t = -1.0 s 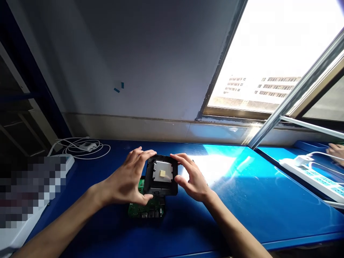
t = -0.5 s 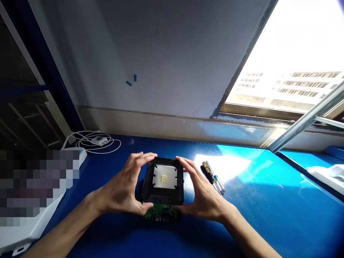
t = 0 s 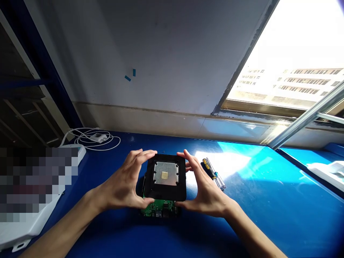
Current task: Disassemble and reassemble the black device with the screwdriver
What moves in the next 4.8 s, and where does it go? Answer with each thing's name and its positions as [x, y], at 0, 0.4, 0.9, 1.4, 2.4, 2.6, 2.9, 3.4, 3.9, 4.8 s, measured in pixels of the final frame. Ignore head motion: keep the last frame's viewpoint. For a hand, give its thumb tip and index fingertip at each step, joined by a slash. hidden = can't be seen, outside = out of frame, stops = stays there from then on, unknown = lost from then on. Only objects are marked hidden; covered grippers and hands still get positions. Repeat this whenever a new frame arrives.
black device cover with label: [165, 177] [168, 177] [178, 181] [178, 179] [163, 182] [163, 187] [160, 192] [161, 193] [160, 194] [164, 194]
left hand: [149, 196]/[156, 155] [155, 193]/[165, 158] [170, 193]/[190, 163] [177, 208]/[178, 152] [146, 205]/[154, 157] [146, 209]/[157, 163] [144, 213]/[157, 170] [145, 221]/[158, 170] [144, 225]/[157, 168] [137, 227]/[159, 184]
right hand: [177, 200]/[185, 150] [176, 200]/[186, 150] [176, 198]/[191, 151] [170, 205]/[188, 151] [176, 209]/[183, 153] [175, 216]/[176, 157] [172, 223]/[168, 162] [176, 224]/[167, 165] [174, 227]/[167, 166] [176, 193]/[171, 160]

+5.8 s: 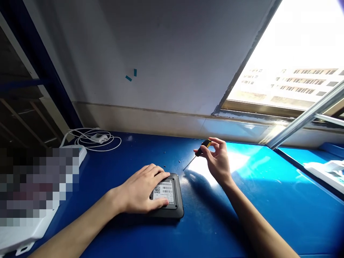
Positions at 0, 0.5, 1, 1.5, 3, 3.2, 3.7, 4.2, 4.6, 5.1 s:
black and yellow screwdriver: [200, 150] [201, 151] [197, 155] [196, 157] [190, 166] [191, 165] [190, 166] [191, 166] [191, 164] [193, 154]
small black screw: [179, 162] [180, 164] [176, 179] [176, 177] hidden hidden hidden hidden hidden hidden
small black screw: [164, 166] [164, 166] [164, 166] [164, 166] [178, 205] [179, 206] [177, 205] [177, 205] hidden hidden
left hand: [169, 204]/[173, 176] [168, 202]/[172, 176] [167, 202]/[172, 176] [166, 202]/[175, 179] [166, 199]/[169, 189] [166, 199]/[169, 190] [166, 199]/[171, 190] [166, 200]/[171, 191] [165, 200]/[171, 191] [172, 211]/[175, 201]
right hand: [203, 144]/[209, 140] [204, 146]/[215, 142] [200, 149]/[207, 146] [198, 150]/[208, 147] [192, 156]/[195, 151] [193, 156]/[196, 151] [192, 156]/[195, 151] [192, 156]/[196, 152] [192, 156]/[197, 150] [197, 152]/[209, 150]

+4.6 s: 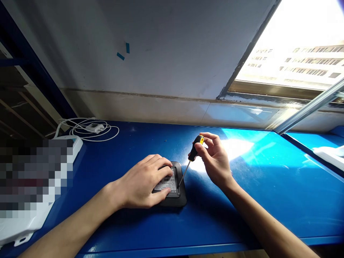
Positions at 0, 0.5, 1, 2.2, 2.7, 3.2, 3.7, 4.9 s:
black and yellow screwdriver: [194, 152] [196, 140] [190, 140] [191, 146] [184, 153] [179, 158] [195, 147] [198, 144]
small black screw: hidden [168, 145] [165, 142] [161, 162] [156, 178] [153, 186] hidden hidden
left hand: [167, 189]/[172, 179] [174, 200]/[176, 190] [181, 216]/[179, 204] [144, 163]/[159, 168] [138, 167]/[149, 174] [142, 174]/[152, 186] [145, 181]/[151, 192] [145, 174]/[152, 179]
right hand: [196, 143]/[200, 137] [200, 139]/[213, 137] [192, 141]/[206, 138] [200, 138]/[204, 138] [192, 145]/[196, 142] [186, 150]/[191, 147] [201, 139]/[204, 135] [212, 138]/[210, 131]

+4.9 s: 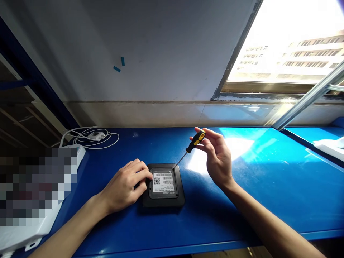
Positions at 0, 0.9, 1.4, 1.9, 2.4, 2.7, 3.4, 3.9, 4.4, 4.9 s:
black and yellow screwdriver: [192, 145] [197, 148] [195, 147] [195, 147] [195, 146] [195, 146] [195, 148] [188, 155] stops
right hand: [204, 139]/[203, 131] [203, 140]/[201, 130] [204, 140]/[202, 128] [205, 140]/[202, 128] [204, 140]/[203, 126] [194, 144]/[203, 126] [194, 144]/[200, 125] [187, 151]/[187, 134] stops

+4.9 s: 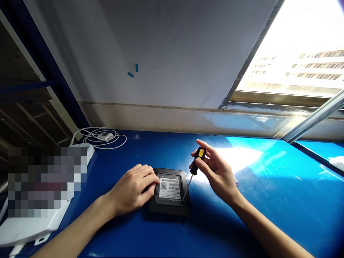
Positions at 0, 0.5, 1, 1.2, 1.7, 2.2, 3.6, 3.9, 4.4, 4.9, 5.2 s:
black and yellow screwdriver: [197, 163] [197, 163] [198, 165] [197, 164] [198, 164] [200, 166] [190, 166] [189, 166] [188, 166] [184, 166] [185, 167]
left hand: [153, 182]/[158, 186] [159, 215]/[161, 185] [159, 220]/[162, 185] [160, 219]/[162, 185] [163, 218]/[162, 184] stops
right hand: [197, 160]/[197, 142] [198, 160]/[196, 142] [198, 159]/[198, 146] [204, 155]/[197, 145] [206, 154]/[199, 142] [203, 156]/[199, 147] [194, 161]/[198, 148] [194, 161]/[198, 150] [192, 163]/[197, 152] [194, 163]/[191, 150] [194, 163]/[190, 150]

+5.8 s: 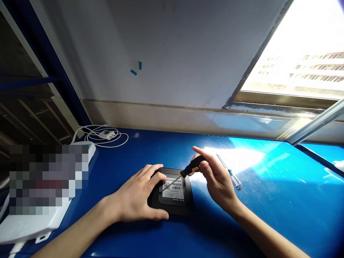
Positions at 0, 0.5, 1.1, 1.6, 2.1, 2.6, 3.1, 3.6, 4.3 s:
black and yellow screwdriver: [189, 169] [189, 168] [188, 167] [190, 169] [199, 164] [200, 162] [209, 157] stops
right hand: [201, 161]/[194, 149] [200, 161]/[194, 151] [200, 163]/[195, 146] [196, 162]/[195, 153] [206, 155]/[203, 148] [206, 153]/[203, 146] [214, 147]/[214, 140] [219, 147]/[216, 138] [216, 147]/[216, 140]

